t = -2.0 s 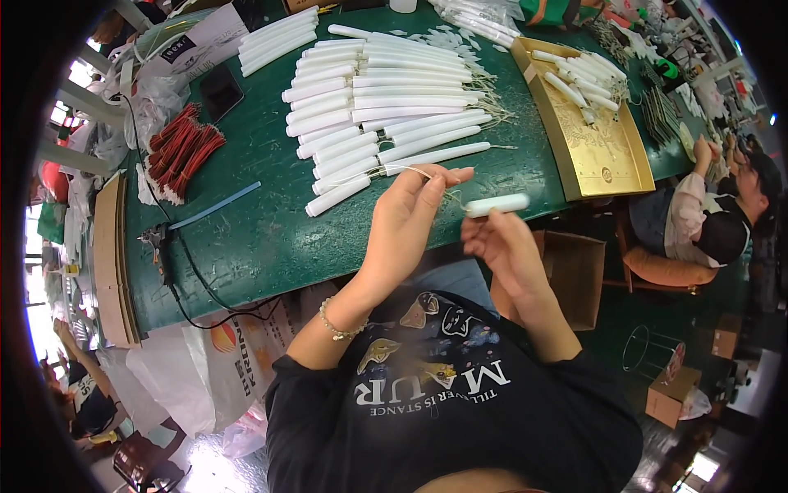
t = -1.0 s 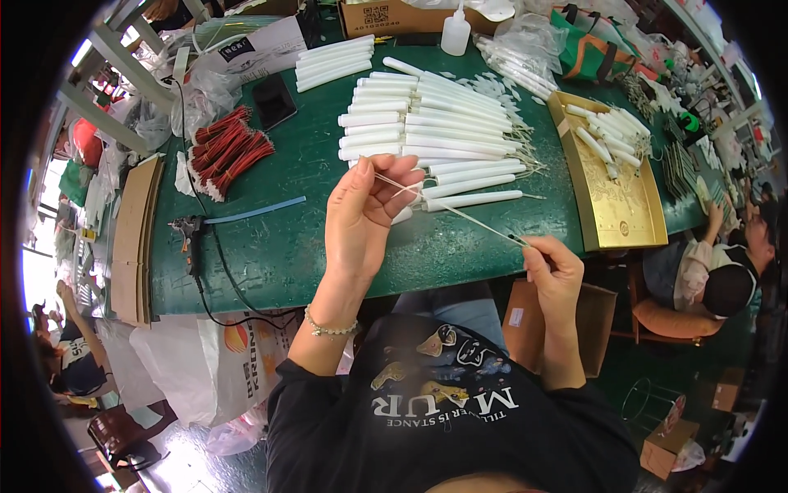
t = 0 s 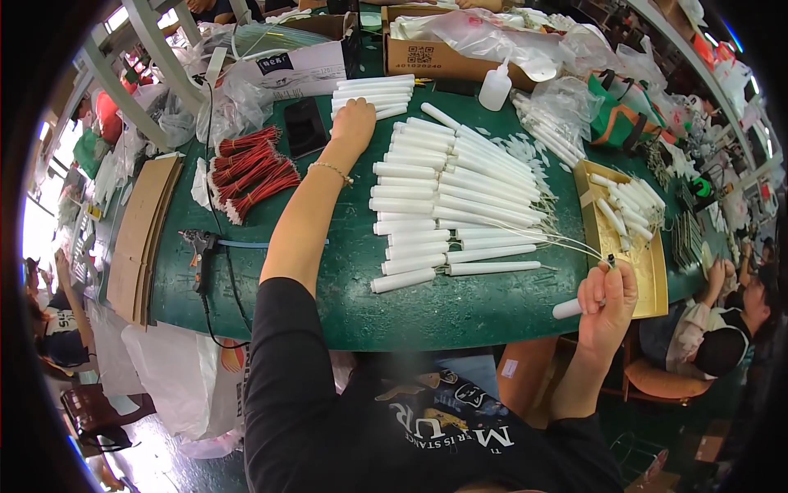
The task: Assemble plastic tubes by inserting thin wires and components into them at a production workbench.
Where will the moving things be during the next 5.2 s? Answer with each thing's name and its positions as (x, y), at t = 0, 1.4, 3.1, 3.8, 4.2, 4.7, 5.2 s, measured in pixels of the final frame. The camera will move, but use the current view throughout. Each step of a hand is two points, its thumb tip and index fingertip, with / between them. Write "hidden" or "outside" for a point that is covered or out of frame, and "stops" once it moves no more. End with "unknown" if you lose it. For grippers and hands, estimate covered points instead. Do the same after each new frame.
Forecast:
short white tube with wires: (574, 307) (552, 353) hidden (425, 249) (420, 266) (414, 284) (408, 300)
long white tapered tube: (380, 115) (396, 291) (465, 313) (461, 207) (519, 271) (509, 287) (517, 267)
left hand: (369, 119)/(367, 112) (378, 299)/(378, 276) (466, 320)/(466, 302) (501, 27)/(535, 42) (590, 219)/(587, 214) (548, 234)/(559, 229) (513, 219)/(528, 202)
right hand: (614, 269)/(602, 264) (582, 298)/(577, 283) (508, 318)/(502, 293) (451, 218)/(439, 203) (493, 263)/(478, 250) (497, 296)/(488, 293) (488, 286)/(474, 286)

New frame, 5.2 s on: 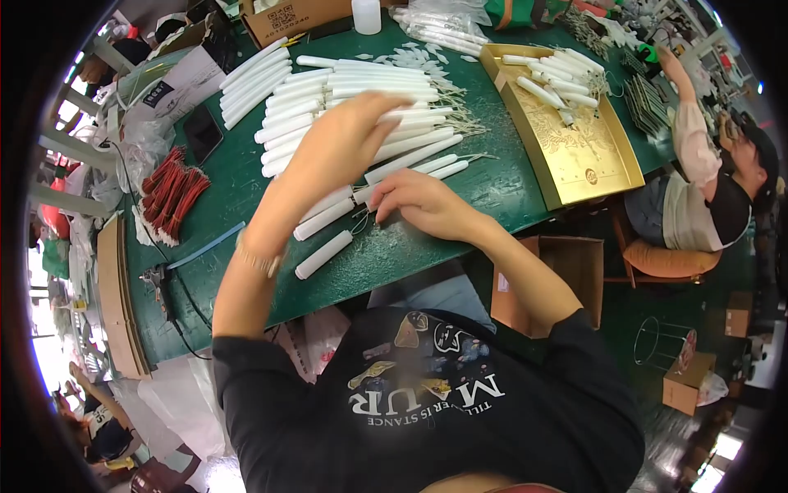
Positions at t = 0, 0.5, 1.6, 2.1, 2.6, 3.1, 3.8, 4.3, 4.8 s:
short white tube with wires: (324, 254) (326, 212) (298, 251) stops
long white tapered tube: (428, 177) (412, 188) stops
short white tube with wires: hidden hidden (506, 188) (491, 218) (475, 249) (492, 252) (473, 252) (483, 248) (491, 299)
long white tapered tube: (257, 99) (257, 99) (257, 99) (257, 99) (257, 99) (257, 99) (261, 100) (197, 127) (216, 314)
left hand: (393, 130)/(405, 105) (320, 240)/(341, 215) (425, 191)/(440, 183) (440, 239)/(451, 221) (332, 192)/(360, 184) (262, 189)/(305, 168) (247, 112)/(243, 110) (200, 135)/(186, 137) (216, 320)/(202, 295)
right hand: (404, 208)/(386, 215) (554, 99)/(560, 93) (504, 202)/(479, 199) (451, 229)/(448, 193) (477, 204)/(470, 200) (472, 226)/(476, 228) (474, 185)/(478, 190) (495, 180)/(493, 182) (529, 236)/(522, 238)

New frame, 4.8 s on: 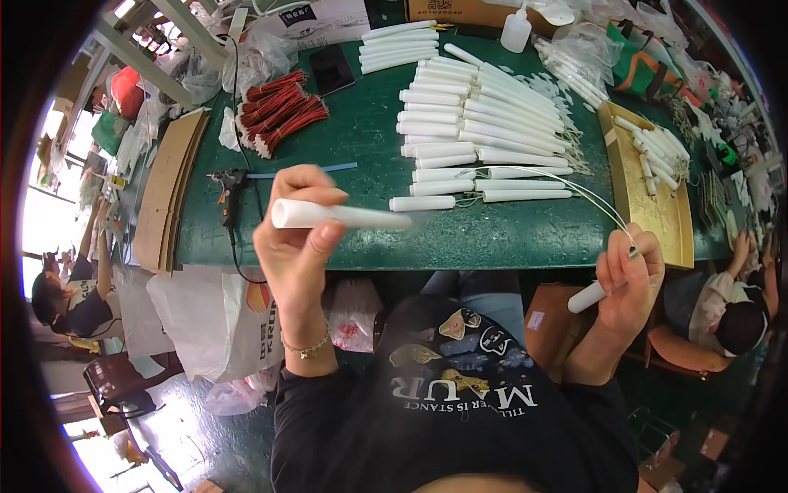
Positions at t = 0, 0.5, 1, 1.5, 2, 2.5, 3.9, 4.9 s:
short white tube with wires: (590, 296) (585, 310) (586, 259) hidden hidden hidden hidden (432, 173)
long white tapered tube: (339, 217) (418, 222) (443, 244) (479, 246) (478, 244) (478, 243) (507, 238) (524, 150)
left hand: (350, 219)/(341, 191) (432, 235)/(423, 203) (458, 249)/(463, 225) (486, 254)/(486, 238) (490, 252)/(486, 234) (492, 252)/(489, 231) (509, 259)/(512, 226) (626, 144)/(626, 148)
right hand: (634, 253)/(625, 255) (627, 276)/(625, 276) (557, 245)/(555, 236) (541, 245)/(539, 236) (539, 246)/(538, 237) (538, 248)/(537, 239) (526, 247)/(527, 224) (489, 164)/(470, 146)

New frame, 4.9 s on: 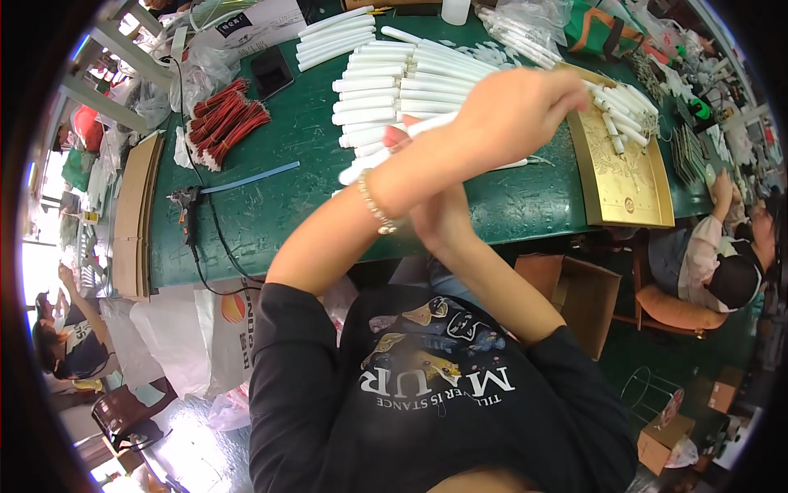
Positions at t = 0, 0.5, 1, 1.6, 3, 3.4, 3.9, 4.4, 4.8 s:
long white tapered tube: (433, 124) (443, 154) (454, 155) (467, 158) stops
short white tube with wires: hidden hidden hidden (618, 130) (631, 243) (596, 252) (539, 263) (525, 276) (549, 277)
left hand: (569, 100)/(570, 105) (532, 136)/(534, 131) (503, 148)/(517, 131) (409, 175)/(429, 151) (567, 194)/(576, 202) (537, 233)/(543, 238) (405, 122)/(434, 130) (372, 100)/(391, 85) (304, 76)/(302, 68)
right hand: (421, 145)/(402, 130) (512, 193)/(504, 168) (623, 131)/(628, 124) (618, 135)/(623, 126) (625, 248)/(616, 228) (526, 264)/(529, 216) (535, 226)/(525, 219) (544, 218)/(526, 216) (558, 225)/(543, 221)

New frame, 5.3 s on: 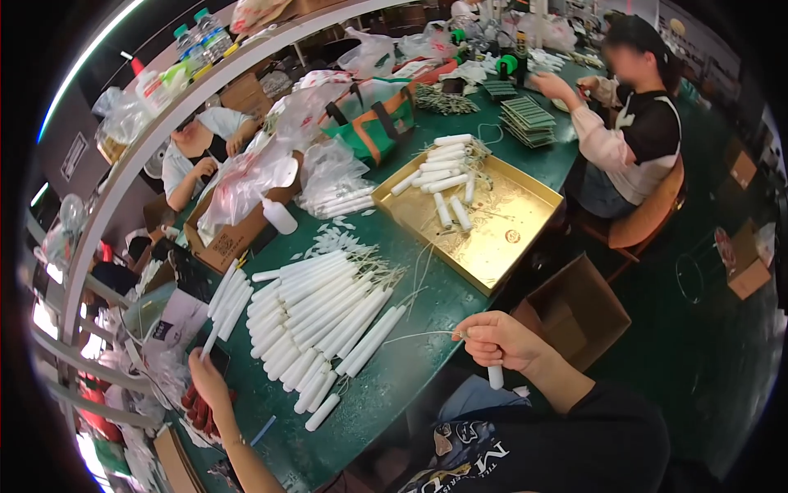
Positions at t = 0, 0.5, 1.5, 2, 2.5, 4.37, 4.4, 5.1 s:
short white tube with wires: (495, 372) (535, 348) (531, 235) (530, 227) (530, 227) (523, 363) (519, 371) (505, 391)
long white tapered tube: (214, 333) (243, 454) (396, 422) hidden hidden (414, 371) (413, 374) (414, 384)
left hand: (205, 354)/(200, 350) (222, 456)/(210, 436) (400, 422)/(399, 414) (400, 433)/(397, 424) (405, 432)/(402, 422) (407, 357)/(412, 338) (408, 361)/(412, 342) unknown
right hand: (470, 333)/(454, 338) (521, 304)/(507, 308) (538, 183)/(524, 177) (541, 179)/(534, 176) (539, 179)/(527, 173) (527, 268)/(489, 281) (525, 278)/(487, 292) (512, 312)/(475, 327)

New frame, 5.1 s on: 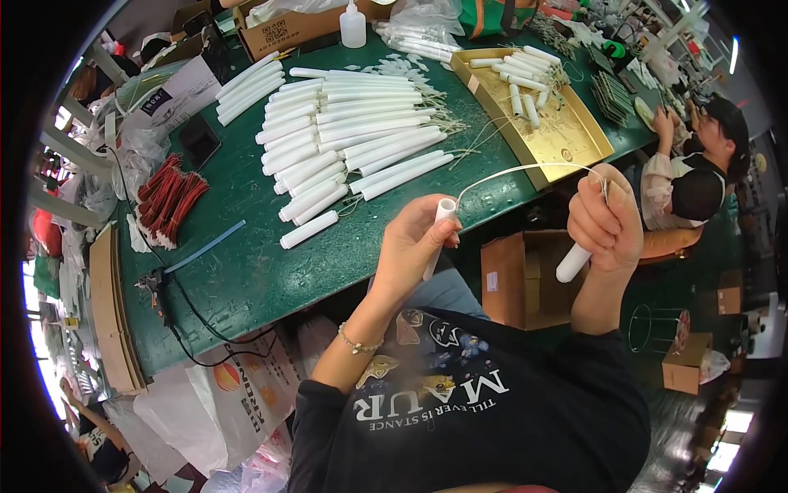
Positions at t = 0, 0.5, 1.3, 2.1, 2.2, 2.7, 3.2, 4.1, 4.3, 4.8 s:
long white tapered tube: (441, 230) (436, 239) (435, 241) (439, 246) (445, 243) (430, 258) (375, 263) (307, 87) (355, 112) (414, 147)
short white tube with wires: (531, 110) (531, 110) (531, 110) (531, 110) (531, 110) (531, 110) (531, 110) (531, 110) (536, 112) (588, 106)
right hand: (618, 185)/(584, 178) (620, 186)/(585, 178) (514, 214)/(501, 205) (497, 227)/(484, 219) (494, 228)/(481, 220) (483, 256)/(456, 214) (462, 258)/(456, 243) (419, 126)/(408, 108) (525, 100)/(528, 99) (597, 115)/(604, 109)

